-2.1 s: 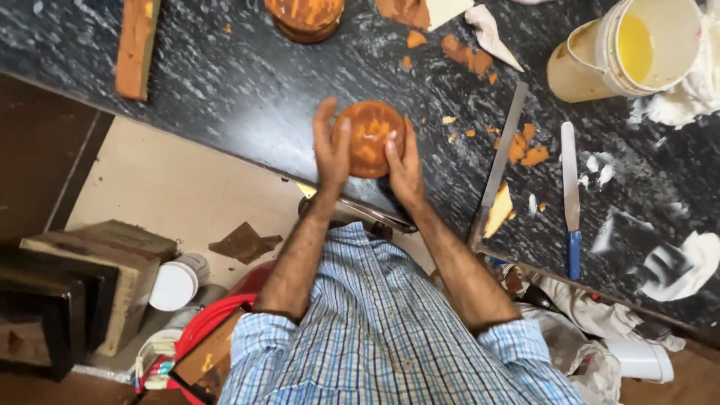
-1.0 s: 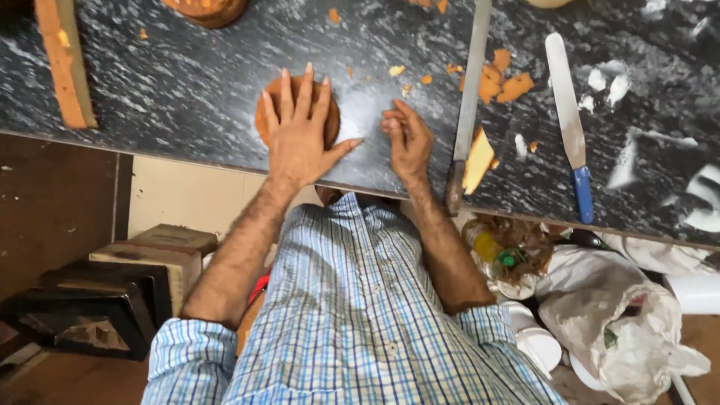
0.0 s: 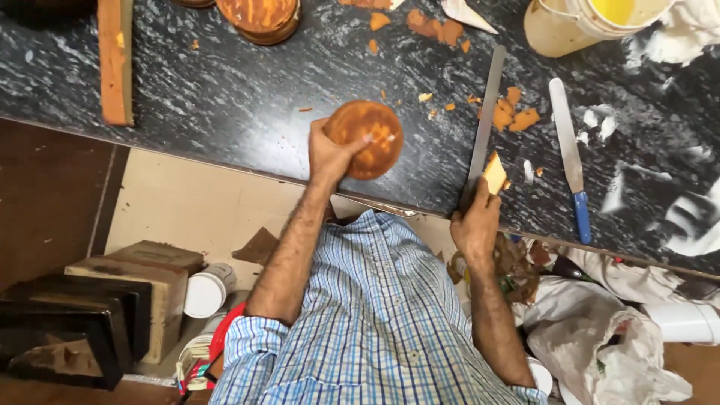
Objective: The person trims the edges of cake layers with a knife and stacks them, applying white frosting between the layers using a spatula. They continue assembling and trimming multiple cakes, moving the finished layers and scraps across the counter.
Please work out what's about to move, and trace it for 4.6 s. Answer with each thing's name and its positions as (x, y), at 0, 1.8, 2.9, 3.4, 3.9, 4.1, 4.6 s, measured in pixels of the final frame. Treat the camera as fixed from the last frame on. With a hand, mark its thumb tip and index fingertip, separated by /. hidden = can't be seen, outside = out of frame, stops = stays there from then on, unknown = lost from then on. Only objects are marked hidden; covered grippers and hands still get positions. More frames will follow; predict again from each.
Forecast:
round layered sponge cake: (364, 139) hidden (327, 145) (328, 144) (324, 146) (314, 143) (317, 146)
long serrated knife with dark handle: (484, 133) (374, 171) (370, 196) (365, 182) (357, 173) (357, 187) (352, 177)
right hand: (460, 213)/(483, 177) (382, 228)/(390, 225) (388, 262)/(395, 255) (380, 241)/(387, 227) (369, 223)/(376, 218) (378, 261)/(384, 256) (369, 239)/(376, 230)

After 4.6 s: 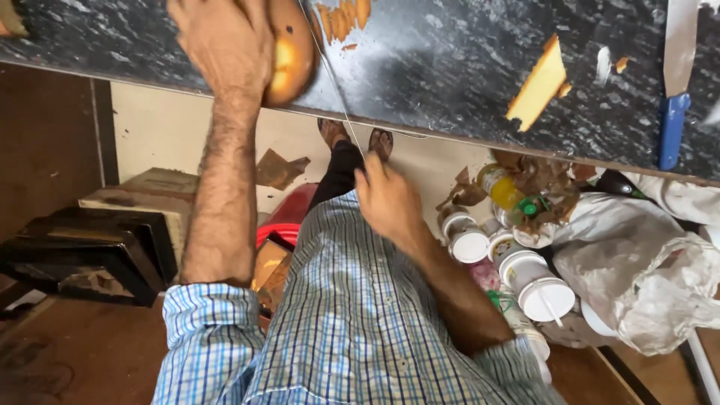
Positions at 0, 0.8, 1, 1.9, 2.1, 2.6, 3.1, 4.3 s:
round layered sponge cake: (273, 47) (277, 51) (310, 59) (333, 33) (323, 30) (282, 16) (274, 10) outside
long serrated knife with dark handle: (336, 90) (433, 40) (426, 24) outside outside stops
left hand: outside (278, 45)/(226, 10) (328, 78)/(295, 25) (330, 28)/outside (312, 46)/(246, 14) (233, 5)/outside (329, 64)/outside outside
right hand: (360, 176)/(369, 163) (424, 142)/(436, 134) (429, 124)/(444, 123) (402, 53)/(411, 13) (326, 26)/outside (333, 36)/outside (427, 87)/(451, 43) outside

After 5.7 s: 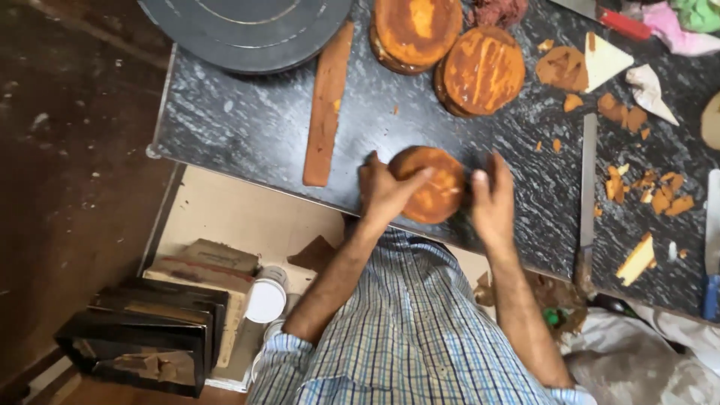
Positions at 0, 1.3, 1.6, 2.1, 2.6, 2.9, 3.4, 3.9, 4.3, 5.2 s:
round layered sponge cake: (428, 185) (219, 132) stops
round layered sponge cake with streaked top: (480, 72) (481, 70) (516, 78) (568, 180) (542, 184) (547, 192) (540, 199) (517, 194) (514, 194) (498, 200)
long serrated knife with dark handle: (587, 202) (590, 196) (570, 203) (582, 221) (547, 230) (551, 226) (543, 230) (534, 229) (539, 224) (529, 235)
left hand: (428, 172)/(382, 154) (485, 77)/(443, 78) (522, 85)/(482, 69) (556, 228)/(574, 182) (572, 171)/(552, 146) (575, 175)/(553, 152) (567, 181)/(546, 168) (542, 171)/(516, 164) (538, 170)/(517, 157) (522, 180)/(503, 158)
right hand: (478, 173)/(490, 154) (572, 251)/(606, 245) (564, 277)/(574, 261) (561, 284)/(571, 270) (529, 284)/(534, 279) (527, 286)/(534, 283) (519, 283)/(525, 280) (512, 279)/(518, 276) (514, 277)/(519, 273) (507, 291)/(513, 285)

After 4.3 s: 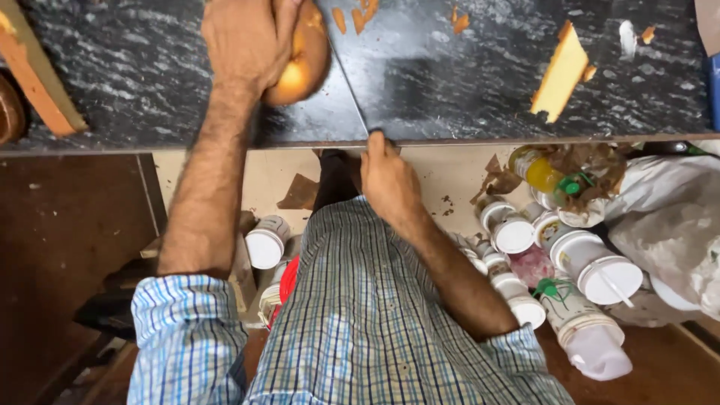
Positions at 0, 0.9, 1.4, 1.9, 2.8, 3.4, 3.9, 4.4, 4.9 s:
round layered sponge cake with streaked top: (283, 49) (258, 69) (251, 80) (247, 82) (289, 62) (276, 46) (255, 23) (237, 42) (241, 38)
long serrated knife with dark handle: (347, 81) (328, 103) (330, 124) (327, 127) (391, 50) outside stops
left hand: outside (274, 23)/(237, 1) (259, 34)/(223, 27) (251, 34)/(206, 32) (314, 100)/(255, 56) (272, 76)/(214, 61) (220, 41)/(186, 23) (192, 49)/(166, 39) (204, 47)/(174, 26)
right hand: (368, 163)/(378, 157) (363, 185)/(373, 174) (371, 208)/(379, 197) (371, 220)/(381, 210) (420, 144)/(433, 133) (354, 32)/outside (281, 27)/outside (279, 3)/outside (263, 52)/outside

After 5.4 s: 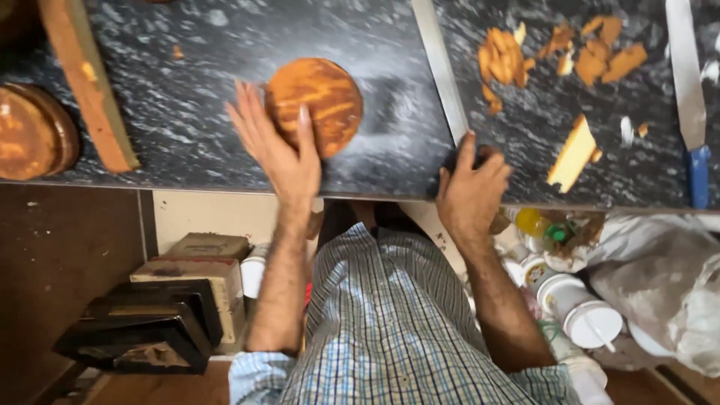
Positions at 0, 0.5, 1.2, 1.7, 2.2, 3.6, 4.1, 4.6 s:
round layered sponge cake with streaked top: (314, 107) (321, 109) (317, 119) (319, 126) (320, 127) (315, 145) (310, 147) (308, 156)
long serrated knife with dark handle: (444, 84) (380, 127) (382, 153) (375, 149) (379, 153) (370, 167) (365, 166) (367, 180)
left hand: (305, 110)/(258, 82) (350, 81)/(319, 50) (337, 83)/(305, 68) (339, 90)/(310, 73) (339, 92)/(307, 78) (323, 109)/(304, 107) (319, 113)/(299, 115) (318, 117)/(292, 119)
right hand: (441, 166)/(469, 128) (382, 188)/(390, 181) (401, 220)/(406, 213) (385, 204)/(392, 197) (391, 212)/(397, 203) (390, 217)/(394, 210) (391, 225)/(394, 214) (396, 234)/(399, 227)

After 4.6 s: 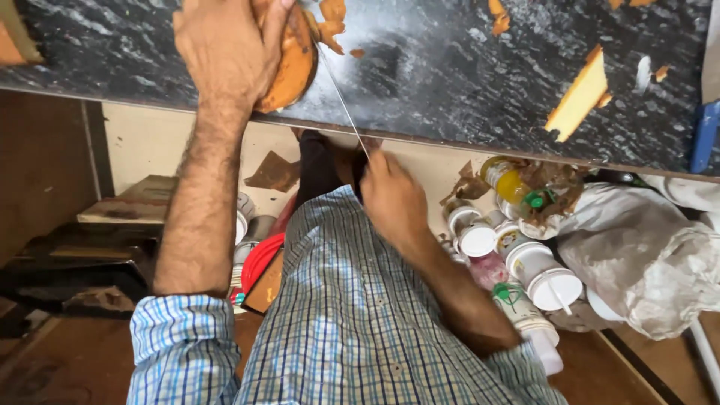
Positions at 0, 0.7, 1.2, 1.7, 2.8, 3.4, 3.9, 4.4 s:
round layered sponge cake with streaked top: (268, 56) (267, 60) (267, 63) (266, 66) (246, 69) (208, 19) outside outside
long serrated knife with dark handle: (341, 99) (343, 99) (333, 90) (330, 88) (332, 117) outside stops
right hand: (369, 172)/(374, 164) (371, 174)/(375, 157) (365, 170)/(369, 156) (359, 163)/(363, 153) (359, 188)/(366, 176) (259, 22)/outside outside outside

